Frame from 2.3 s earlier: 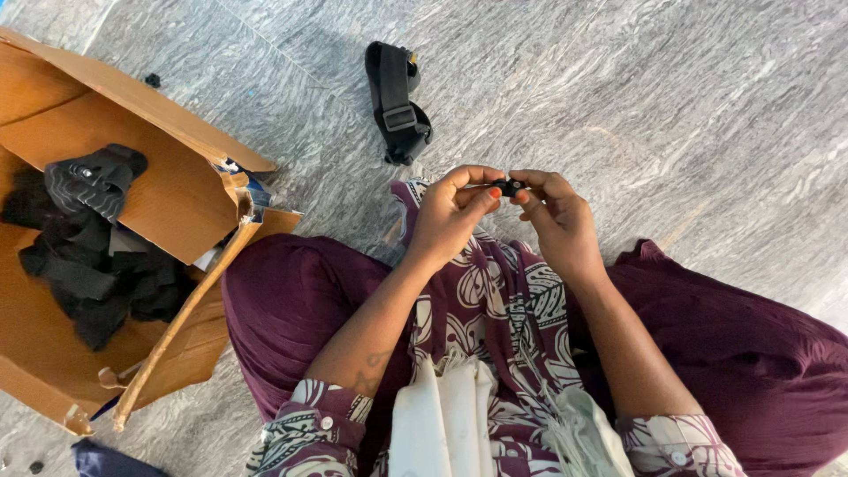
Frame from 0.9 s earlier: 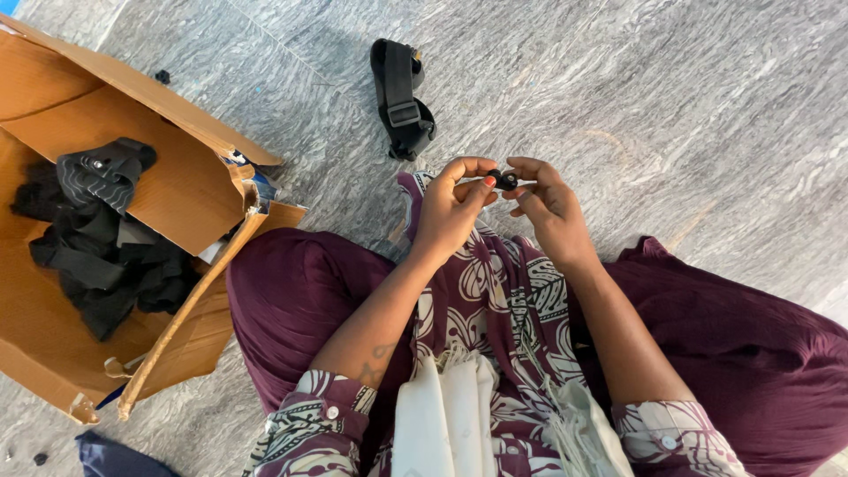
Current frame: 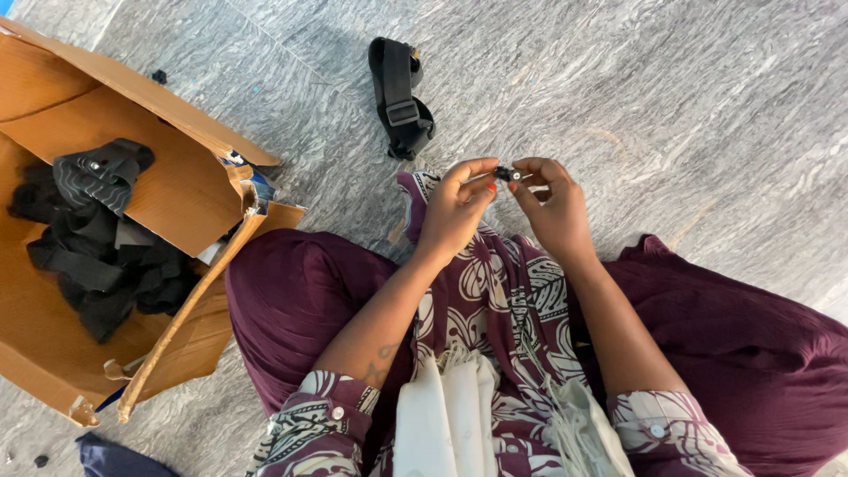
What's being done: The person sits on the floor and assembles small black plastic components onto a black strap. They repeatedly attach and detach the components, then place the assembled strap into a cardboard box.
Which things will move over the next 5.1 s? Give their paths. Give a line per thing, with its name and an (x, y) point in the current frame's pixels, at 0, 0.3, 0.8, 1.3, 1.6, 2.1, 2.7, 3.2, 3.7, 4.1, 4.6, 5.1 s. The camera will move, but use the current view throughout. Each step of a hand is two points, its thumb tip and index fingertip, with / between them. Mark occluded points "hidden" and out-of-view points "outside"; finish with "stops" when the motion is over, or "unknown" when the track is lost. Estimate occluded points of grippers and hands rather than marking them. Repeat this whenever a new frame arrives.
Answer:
small black plastic mount with metal nut: (506, 174) (527, 183) (520, 192) (503, 181) (511, 178) (507, 173) stops
right hand: (512, 185)/(518, 167) (526, 193)/(528, 177) (525, 196)/(517, 187) (512, 183)/(507, 176) (518, 181)/(515, 175) (516, 182)/(517, 173) (515, 179)/(513, 171) (509, 184)/(520, 174) (519, 174)/(521, 167) (510, 177)/(512, 168) (505, 179)/(508, 166) (505, 180)/(501, 169)

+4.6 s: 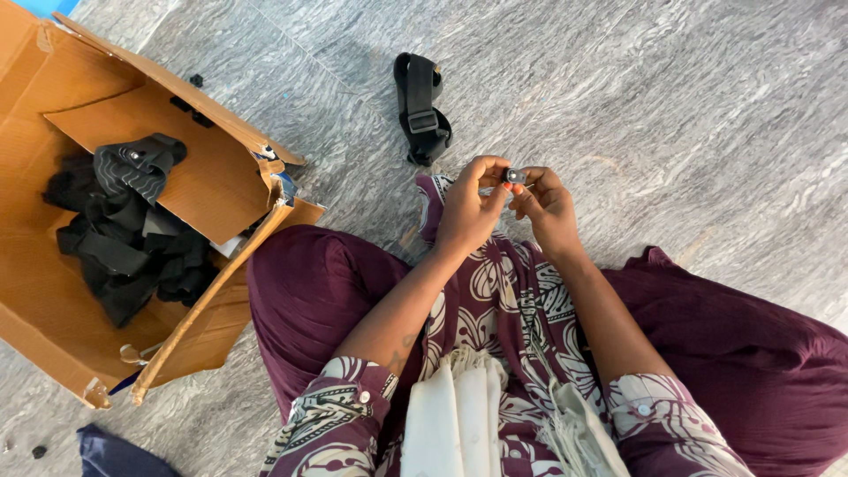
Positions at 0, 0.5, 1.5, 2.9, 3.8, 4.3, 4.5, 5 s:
small black plastic mount with metal nut: (514, 176) (520, 178) (476, 167) hidden hidden hidden (144, 242) (144, 242)
left hand: (508, 183)/(505, 164) (521, 193)/(519, 163) (458, 145)/(480, 153) (25, 215)/outside (198, 220)/(183, 200) (263, 192)/(253, 178) (269, 193)/(258, 182) (275, 195)/(265, 182)
right hand: (516, 188)/(518, 176) (515, 189)/(512, 179) (504, 197)/(506, 185) (503, 210)/(505, 195) (479, 226)/(480, 213) (489, 231)/(492, 217) (493, 229)/(495, 216) (496, 224)/(497, 213)

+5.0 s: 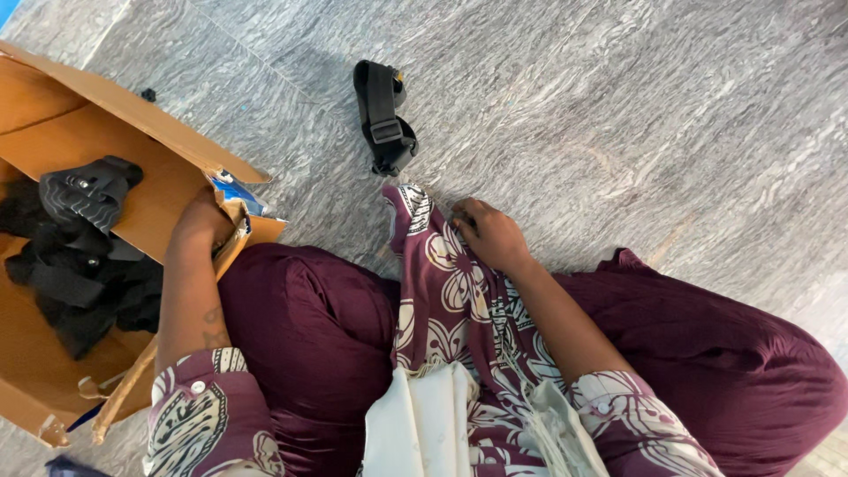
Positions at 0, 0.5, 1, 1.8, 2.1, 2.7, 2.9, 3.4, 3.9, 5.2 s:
small black plastic connector: hidden (182, 218) (457, 179) (463, 174) (460, 174) (456, 170) (457, 169) (463, 181) (464, 181) (465, 191)
left hand: (237, 204)/(227, 192) (214, 212)/(209, 198) (452, 185)/(463, 172) (455, 181)/(464, 167) (451, 177)/(458, 166) (446, 171)/(449, 161) (446, 170)/(451, 165) (458, 178)/(459, 180) (461, 183)/(459, 184) (461, 176)/(459, 207)
right hand: (457, 221)/(458, 210) (454, 219)/(455, 208) (471, 197)/(473, 191) (471, 197)/(479, 169) (471, 201)/(480, 164) (465, 200)/(476, 165) (464, 201)/(477, 161) (469, 194)/(475, 174) (468, 192)/(474, 176) (467, 195)/(478, 196)

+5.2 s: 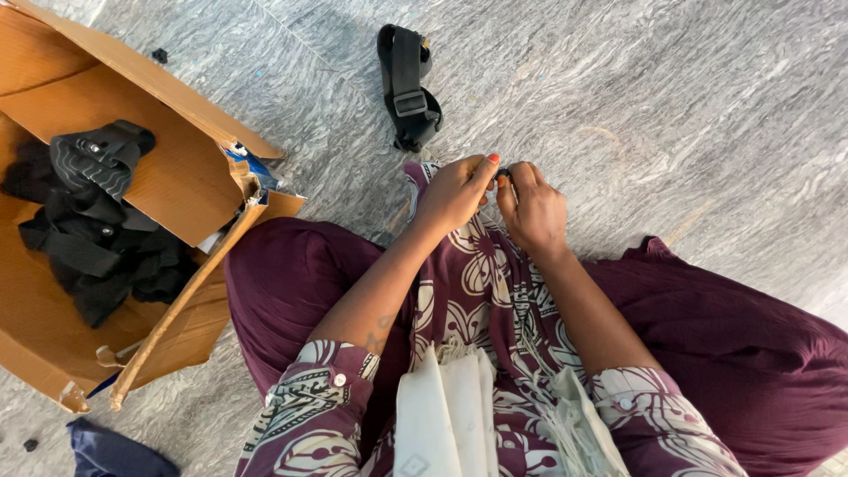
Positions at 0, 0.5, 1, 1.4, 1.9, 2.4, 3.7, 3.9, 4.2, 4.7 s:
small black plastic connector: (502, 174) (511, 169) (516, 169) (511, 163) (515, 170) (511, 163) (509, 158) (511, 160) (515, 166) (513, 158)
left hand: (498, 158)/(491, 189) (500, 169)/(499, 182) (503, 172)/(498, 173) (502, 166)/(491, 175) (505, 178)/(497, 176) (500, 168)/(490, 173) (496, 161)/(486, 164) (499, 165)/(491, 168) stops
right hand: (501, 178)/(513, 179) (513, 172)/(518, 176) (533, 162)/(520, 188) (513, 170)/(524, 162) (528, 165)/(522, 189) (525, 164)/(516, 165) (519, 164)/(516, 154) (513, 165)/(517, 157) (522, 166)/(521, 177) (533, 156)/(516, 173)

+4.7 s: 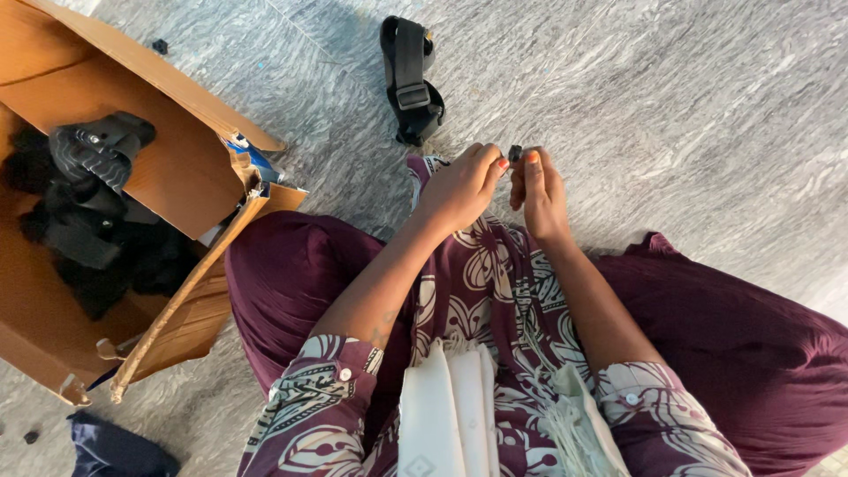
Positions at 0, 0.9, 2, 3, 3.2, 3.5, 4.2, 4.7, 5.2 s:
left hand: (503, 163)/(493, 164) (507, 176)/(496, 169) (503, 163)/(493, 162) (504, 167)/(494, 164) (505, 176)/(496, 166) (507, 181)/(496, 169) (500, 165)/(493, 162) (499, 159)/(489, 158) (507, 168)/(496, 162)
right hand: (535, 151)/(518, 168) (534, 152)/(515, 177) (514, 163)/(516, 166) (518, 160)/(518, 151) (525, 160)/(520, 166) (533, 158)/(523, 178) (517, 162)/(517, 153) (516, 164)/(516, 162) (539, 157)/(519, 180)

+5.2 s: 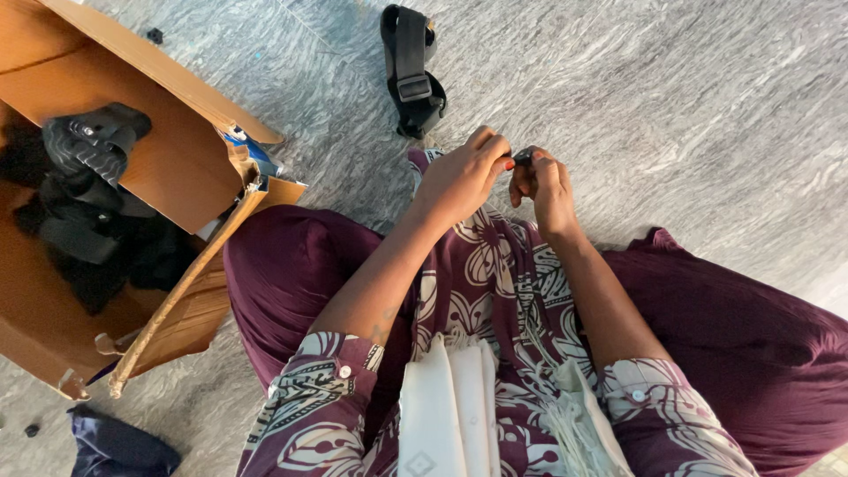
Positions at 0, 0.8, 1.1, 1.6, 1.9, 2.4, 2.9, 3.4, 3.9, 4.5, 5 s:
small black plastic connector: (522, 158) (519, 156) (520, 155) (515, 147) (517, 149) (520, 155) (513, 155) (512, 152) (501, 149) (500, 149) (509, 148)
left hand: (510, 162)/(499, 156) (506, 158)/(499, 151) (507, 159)/(498, 154) (501, 152)/(491, 149) (502, 152)/(494, 150) (507, 159)/(497, 152) (504, 156)/(496, 143) (504, 165)/(511, 141) (499, 142)/(497, 128) (497, 144)/(496, 131) (501, 146)/(503, 131)
right hand: (543, 151)/(522, 175) (528, 153)/(517, 168) (536, 153)/(519, 174) (529, 152)/(525, 138) (514, 155)/(522, 143) (530, 153)/(514, 158) (528, 153)/(511, 150) (533, 156)/(517, 146) (512, 160)/(502, 143) (503, 163)/(505, 153) (506, 161)/(517, 148)

